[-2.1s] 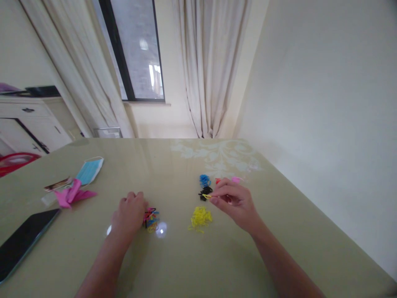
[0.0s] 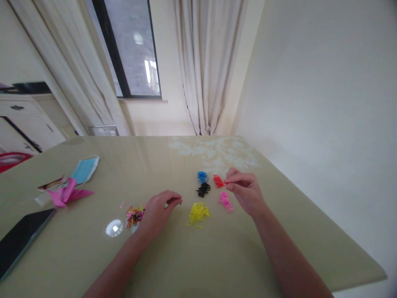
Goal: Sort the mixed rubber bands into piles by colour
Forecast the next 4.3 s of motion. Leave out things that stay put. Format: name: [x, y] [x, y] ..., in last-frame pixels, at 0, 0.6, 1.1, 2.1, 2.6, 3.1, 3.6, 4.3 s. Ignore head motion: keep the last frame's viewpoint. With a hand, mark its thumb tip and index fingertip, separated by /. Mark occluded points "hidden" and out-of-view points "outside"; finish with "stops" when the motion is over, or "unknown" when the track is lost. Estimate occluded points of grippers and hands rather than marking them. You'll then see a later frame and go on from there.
black rubber band: [181, 204] [183, 201] [188, 201] [204, 186] [205, 190] hidden hidden hidden
light pink rubber band: hidden hidden hidden hidden hidden [184, 200] [190, 197] [215, 182]
left hand: [180, 199]/[182, 201] [181, 197]/[181, 200] [185, 199]/[185, 200] [156, 201]/[157, 204] [157, 199]/[160, 202] [182, 197]/[181, 197] [189, 204]/[189, 200] [185, 199]/[183, 200]
right hand: [226, 186]/[226, 182] [220, 178]/[218, 178] [198, 196]/[199, 191] [206, 187]/[204, 186] [206, 190]/[205, 190] [190, 203]/[190, 196] [196, 195]/[193, 196] [220, 183]/[220, 184]

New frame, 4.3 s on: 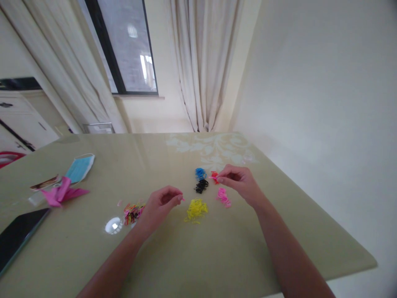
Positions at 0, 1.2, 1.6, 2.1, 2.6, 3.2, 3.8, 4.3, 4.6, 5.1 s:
pink rubber band: [183, 200] [190, 201] [214, 182] [218, 184] [224, 192] hidden hidden hidden hidden hidden
pink rubber band: hidden hidden hidden hidden hidden hidden [186, 199] [189, 197] [189, 197] [201, 194]
left hand: [183, 196]/[181, 197] [189, 204]/[187, 204] [157, 200]/[156, 197] [151, 204]/[151, 207] [154, 192]/[154, 195] [166, 187]/[167, 191] [183, 196]/[185, 199] [186, 198]/[187, 198] [187, 200]/[188, 199] [166, 196]/[167, 193]
right hand: [217, 179]/[217, 180] [189, 201]/[191, 201] [215, 183]/[215, 180] [219, 187]/[218, 185] [227, 193]/[224, 193] [192, 196]/[192, 192] [188, 199]/[189, 202] [189, 198]/[191, 201] [190, 199]/[191, 202] [202, 198]/[199, 194]

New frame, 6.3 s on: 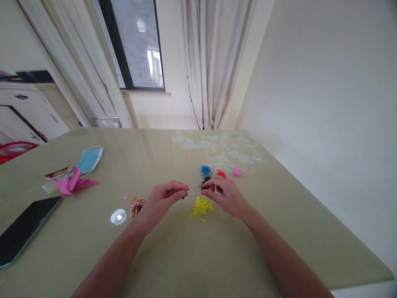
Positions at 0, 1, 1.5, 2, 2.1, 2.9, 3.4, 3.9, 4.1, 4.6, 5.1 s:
black rubber band: [185, 196] [192, 196] [214, 177] [207, 184] [207, 185] hidden hidden hidden hidden hidden hidden
blue rubber band: hidden hidden hidden hidden hidden [191, 194] [194, 195] [216, 163] [207, 160] [208, 168] hidden
blue rubber band: hidden hidden hidden hidden hidden hidden hidden hidden hidden [168, 194] [180, 189]
left hand: [187, 192]/[188, 189] [190, 195]/[190, 195] [157, 205]/[158, 204] [158, 201]/[158, 206] [159, 197]/[160, 203] [190, 192]/[190, 191] [191, 193]/[192, 193] [164, 201]/[165, 199] [166, 199]/[166, 200] [171, 186]/[173, 189] [180, 183]/[179, 186]
right hand: [202, 191]/[203, 189] [197, 195]/[195, 196] [217, 178]/[215, 180] [208, 185]/[208, 187] [208, 185]/[208, 187] [193, 199]/[195, 193] [199, 194]/[196, 195] [223, 165]/[221, 166] [212, 162]/[211, 164] [211, 170]/[210, 171] [184, 189]/[188, 185]

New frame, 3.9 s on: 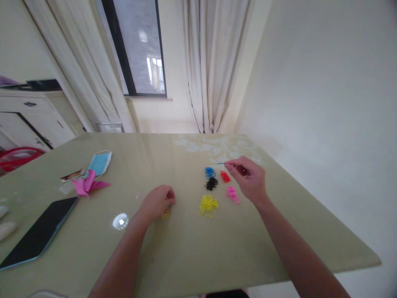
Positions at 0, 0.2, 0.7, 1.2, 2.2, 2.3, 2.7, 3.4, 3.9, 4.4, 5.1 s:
blue rubber band: [220, 164] [210, 162] [211, 170] hidden hidden hidden hidden hidden hidden hidden hidden
blue rubber band: hidden hidden [176, 193] [187, 189] [214, 166] [214, 166] [213, 165] [210, 171] hidden hidden hidden
pink rubber band: hidden hidden hidden hidden hidden hidden hidden [184, 184] [186, 185] [213, 170] [231, 187]
left hand: [171, 201]/[172, 200] [172, 199]/[173, 201] [178, 186]/[180, 189] [188, 183]/[186, 186] [164, 195]/[167, 197] [163, 195]/[166, 197] [166, 188]/[169, 191] [183, 183]/[181, 182] [186, 183]/[184, 184] [168, 193]/[166, 190] [158, 191]/[160, 192]
right hand: [227, 165]/[224, 166] [216, 163]/[215, 165] [213, 171]/[213, 173] [191, 189]/[194, 185] [218, 163]/[218, 166] [218, 163]/[218, 166] [215, 163]/[216, 166] [212, 171]/[213, 173] [188, 187]/[187, 188] [217, 173]/[213, 173] [234, 184]/[231, 186]

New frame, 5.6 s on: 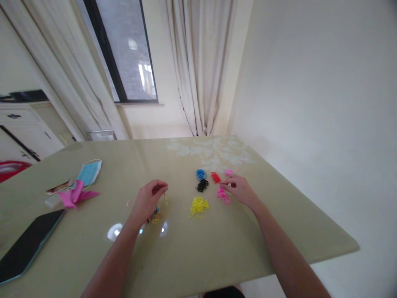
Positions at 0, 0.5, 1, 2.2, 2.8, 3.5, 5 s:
red rubber band: hidden hidden [184, 195] [218, 170] [215, 173] hidden hidden
yellow rubber band: [166, 199] [174, 199] [183, 198] hidden [182, 192] [187, 195] [197, 203]
left hand: [167, 187]/[167, 188] [174, 186]/[172, 184] [183, 193]/[182, 190] [176, 195]/[177, 198] [182, 192]/[181, 191] [187, 195]/[186, 194] [183, 198]/[183, 198]
right hand: [220, 185]/[218, 186] [185, 192]/[186, 193] [184, 199]/[183, 195] [220, 169]/[220, 172] [216, 171]/[214, 175] [189, 195]/[189, 196] [197, 204]/[196, 203]

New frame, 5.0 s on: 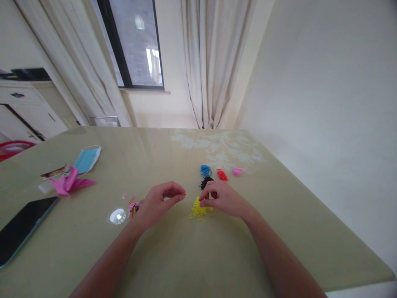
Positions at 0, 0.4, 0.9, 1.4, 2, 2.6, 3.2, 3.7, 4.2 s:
yellow rubber band: [185, 195] [190, 196] [218, 170] [219, 170] [211, 178] [200, 202] hidden hidden hidden
red rubber band: hidden hidden hidden hidden hidden hidden [190, 201] [218, 176] [223, 182]
left hand: [185, 196]/[184, 196] [189, 199]/[187, 197] [157, 201]/[159, 200] [157, 193]/[161, 194] [154, 191]/[155, 191] [169, 186]/[169, 189] [192, 201]/[187, 199] [157, 201]/[157, 199] unknown
right hand: [199, 204]/[198, 202] [193, 195]/[193, 196] [221, 170]/[220, 171] [222, 171]/[221, 171] [213, 180]/[212, 178] [201, 205]/[199, 203] [190, 201]/[189, 201] [219, 179]/[218, 178] [224, 184]/[224, 185]

